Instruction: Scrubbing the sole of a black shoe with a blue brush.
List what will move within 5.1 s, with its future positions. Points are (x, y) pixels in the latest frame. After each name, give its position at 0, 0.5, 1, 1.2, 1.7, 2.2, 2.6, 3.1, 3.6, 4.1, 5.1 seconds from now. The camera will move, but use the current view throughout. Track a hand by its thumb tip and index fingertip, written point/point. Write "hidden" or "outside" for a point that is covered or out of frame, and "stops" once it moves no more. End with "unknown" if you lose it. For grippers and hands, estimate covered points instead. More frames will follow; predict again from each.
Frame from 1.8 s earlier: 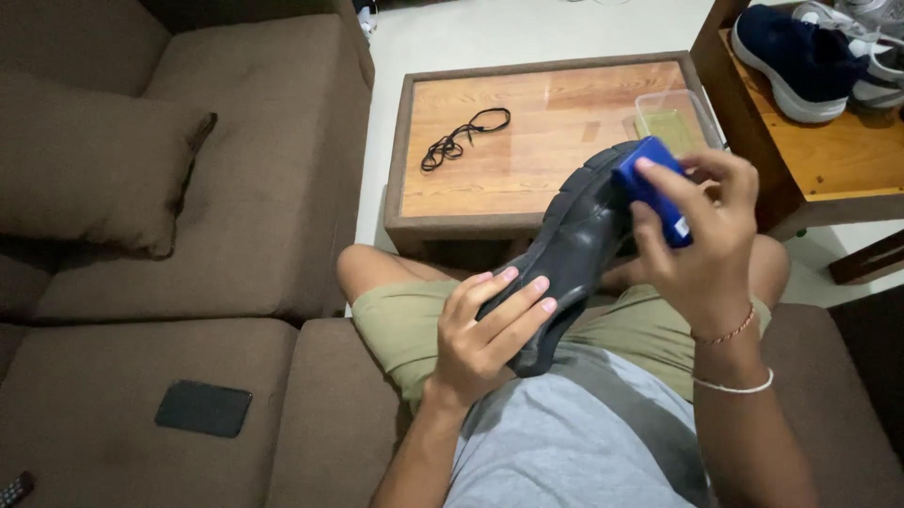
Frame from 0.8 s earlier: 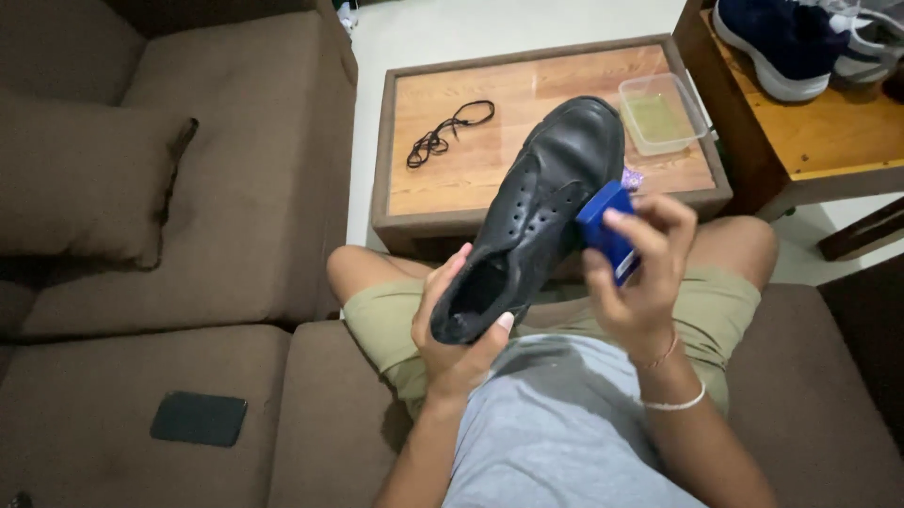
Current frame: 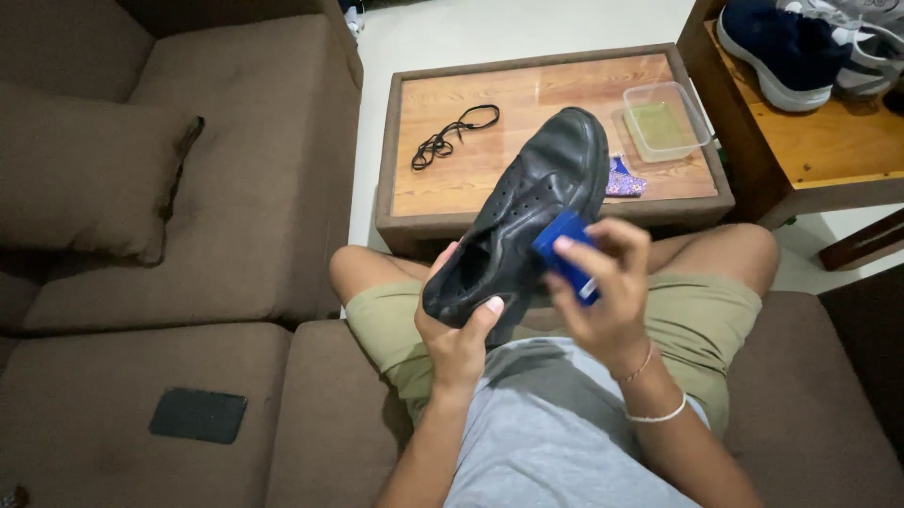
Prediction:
black leather shoe: (523, 223) (524, 216) (520, 227) (522, 228) (527, 232) (529, 236) (524, 233) (533, 231) (542, 226) (541, 226) (576, 216)
blue shoe brush: (571, 255) (533, 300) (540, 295) (603, 244) (610, 242) (631, 215) (576, 254) (572, 270) (580, 264) (578, 262) (645, 202)
left hand: (497, 297)/(450, 249) (472, 283)/(447, 243) (461, 285)/(446, 244) (463, 287)/(448, 246) (463, 286)/(451, 246) (465, 288)/(453, 248) (463, 288)/(453, 247) (467, 296)/(454, 249) (485, 308)/(469, 254) (509, 327)/(477, 268) (555, 295)/(529, 297)
right hand: (552, 276)/(559, 243) (521, 313)/(520, 289) (530, 307)/(526, 292) (576, 257)/(589, 230) (584, 256)/(597, 226) (602, 227)/(616, 196) (564, 268)/(558, 250) (563, 277)/(558, 262) (571, 272)/(569, 251) (566, 270)/(560, 245) (657, 205)/(674, 174)

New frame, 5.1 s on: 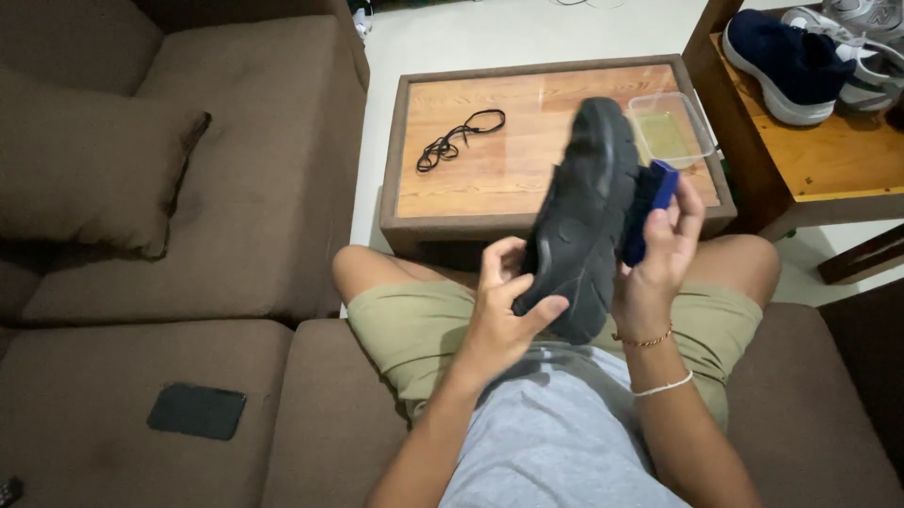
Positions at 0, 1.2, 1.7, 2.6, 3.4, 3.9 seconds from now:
black leather shoe: (582, 222) (507, 179) (524, 184) (502, 191) (498, 197) (507, 197)
blue shoe brush: (651, 210) (577, 240) (594, 223) (612, 218) (582, 220) (588, 224)
left hand: (560, 299)/(533, 301) (499, 226)/(500, 226) (478, 175)/(501, 168) (403, 181)/(435, 168) (407, 205)/(453, 196) (418, 212)/(459, 201)
right hand: (663, 213)/(679, 183) (557, 250)/(561, 219) (566, 231)/(591, 203) (579, 223)/(601, 196) (559, 231)/(574, 203) (559, 232)/(580, 205)

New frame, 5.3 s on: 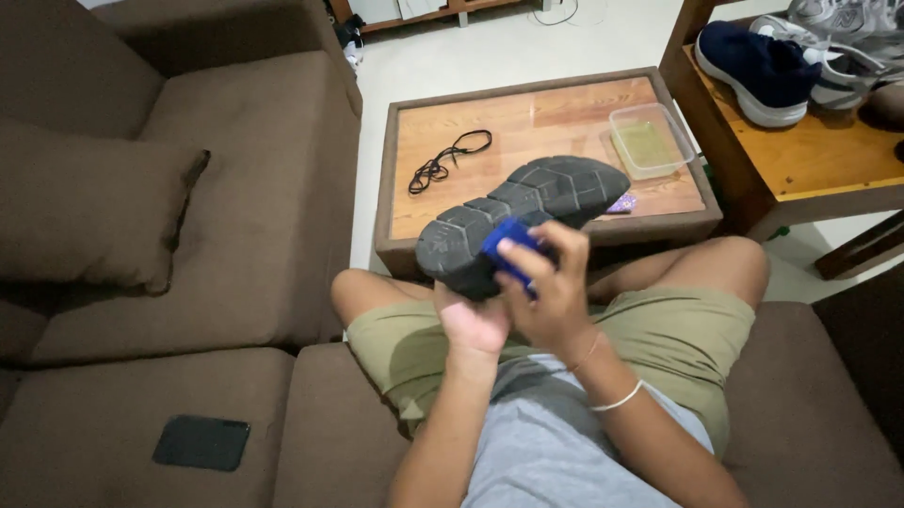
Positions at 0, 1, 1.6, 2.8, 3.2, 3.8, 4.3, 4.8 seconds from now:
black leather shoe: (516, 212) (471, 215) (503, 146) (535, 205) (525, 208) (518, 215) (521, 240) (516, 242)
blue shoe brush: (517, 255) (527, 254) (553, 259) (557, 265) (562, 265) (610, 207) (576, 232) (545, 243)
left hand: (442, 249)/(467, 238) (445, 233)/(437, 209) (496, 271)/(493, 264) (491, 285)/(477, 303) (479, 294)/(469, 312) (483, 304)/(467, 322) (505, 322)/(473, 331) (508, 322)/(478, 333)
right hand: (507, 268)/(508, 239) (509, 278)/(518, 251) (538, 285)/(531, 251) (548, 274)/(544, 251) (558, 272)/(556, 247) (584, 228)/(591, 197) (562, 239)/(560, 206) (541, 249)/(533, 218)

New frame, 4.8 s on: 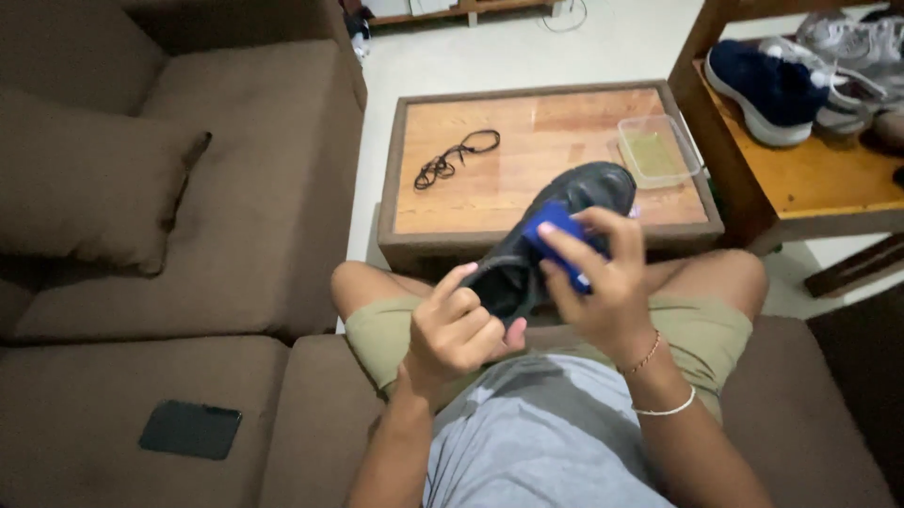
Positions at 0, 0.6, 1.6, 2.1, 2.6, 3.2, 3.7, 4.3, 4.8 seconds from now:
black leather shoe: (537, 243) (541, 233) (536, 248) (529, 247) (536, 237) (535, 258) (537, 257) (545, 255) (551, 220)
blue shoe brush: (562, 246) (605, 246) (638, 229) (634, 213) (589, 262) (572, 228) (606, 199) (592, 236) (556, 299)
left hand: (526, 322)/(492, 331) (498, 308)/(480, 326) (481, 309)/(473, 332) (483, 314)/(470, 334) (505, 323)/(479, 338) (523, 330)/(493, 341) (523, 333)/(493, 342) (525, 323)/(497, 335) (505, 298)/(490, 317)
right hand: (557, 252)/(553, 220) (581, 265)/(590, 237) (611, 249)/(629, 214) (616, 228)/(632, 190) (583, 272)/(589, 237) (559, 250)/(550, 222) (584, 216)/(579, 183) (579, 251)/(577, 216) (546, 314)/(549, 284)

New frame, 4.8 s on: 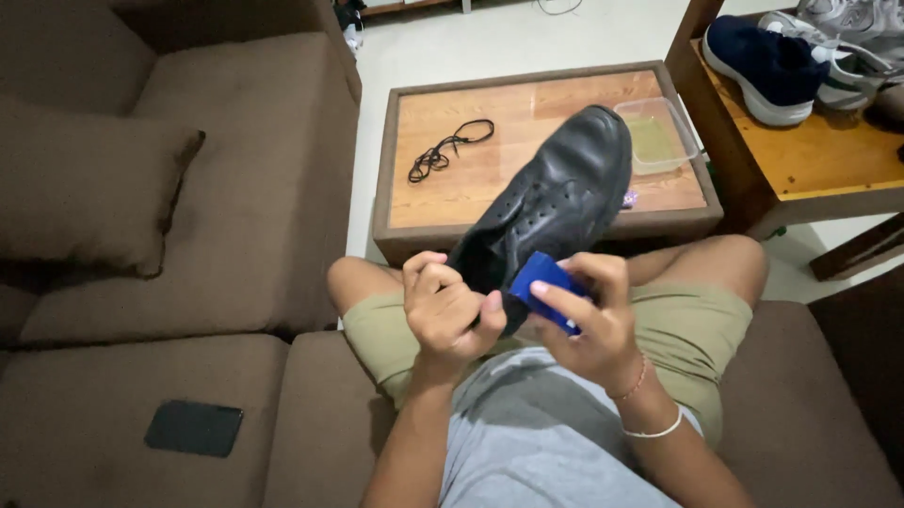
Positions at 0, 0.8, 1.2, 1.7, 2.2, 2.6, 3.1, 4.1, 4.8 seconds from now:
black leather shoe: (544, 212) (532, 206) (524, 207) (519, 202) (516, 187) (515, 198) (534, 198) (509, 216) (506, 214)
blue shoe brush: (551, 292) (538, 281) (544, 270) (524, 301) (548, 302) (582, 237) (581, 222) (551, 241) (584, 235)
left hand: (498, 292)/(485, 311) (453, 289)/(479, 301) (451, 280)/(480, 294) (445, 259)/(477, 277) (474, 235)/(492, 249) (529, 218)/(504, 189) (537, 210)/(533, 207) (428, 213)/(448, 198) (416, 214)/(437, 196)
right hand: (541, 308)/(544, 277) (534, 289)/(536, 261) (534, 283)/(535, 255) (515, 312)/(506, 293) (532, 315)/(526, 295) (556, 251)/(581, 223) (544, 244)/(576, 210) (531, 246)/(537, 220) (564, 239)/(577, 214)

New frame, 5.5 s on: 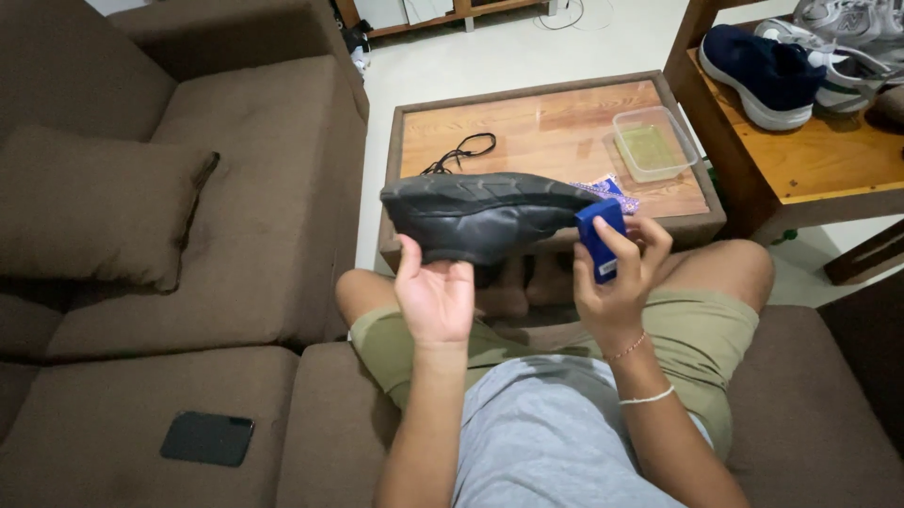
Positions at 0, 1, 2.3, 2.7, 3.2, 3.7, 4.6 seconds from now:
black leather shoe: (487, 217) (505, 230) (494, 220) (488, 222) stops
blue shoe brush: (602, 238) (533, 239) (528, 263) (533, 244) (536, 242) (558, 240) (599, 251)
left hand: (400, 227)/(422, 207) (452, 231)/(481, 217) (441, 233)/(481, 214) (430, 230)/(468, 212) (448, 225)/(464, 213) (423, 226)/(445, 208) (397, 228)/(422, 211)
right hand: (578, 242)/(596, 217) (513, 250)/(515, 225) (510, 270)/(515, 238) (513, 257)/(521, 225) (518, 256)/(530, 221) (540, 250)/(549, 218) (577, 258)/(597, 231)

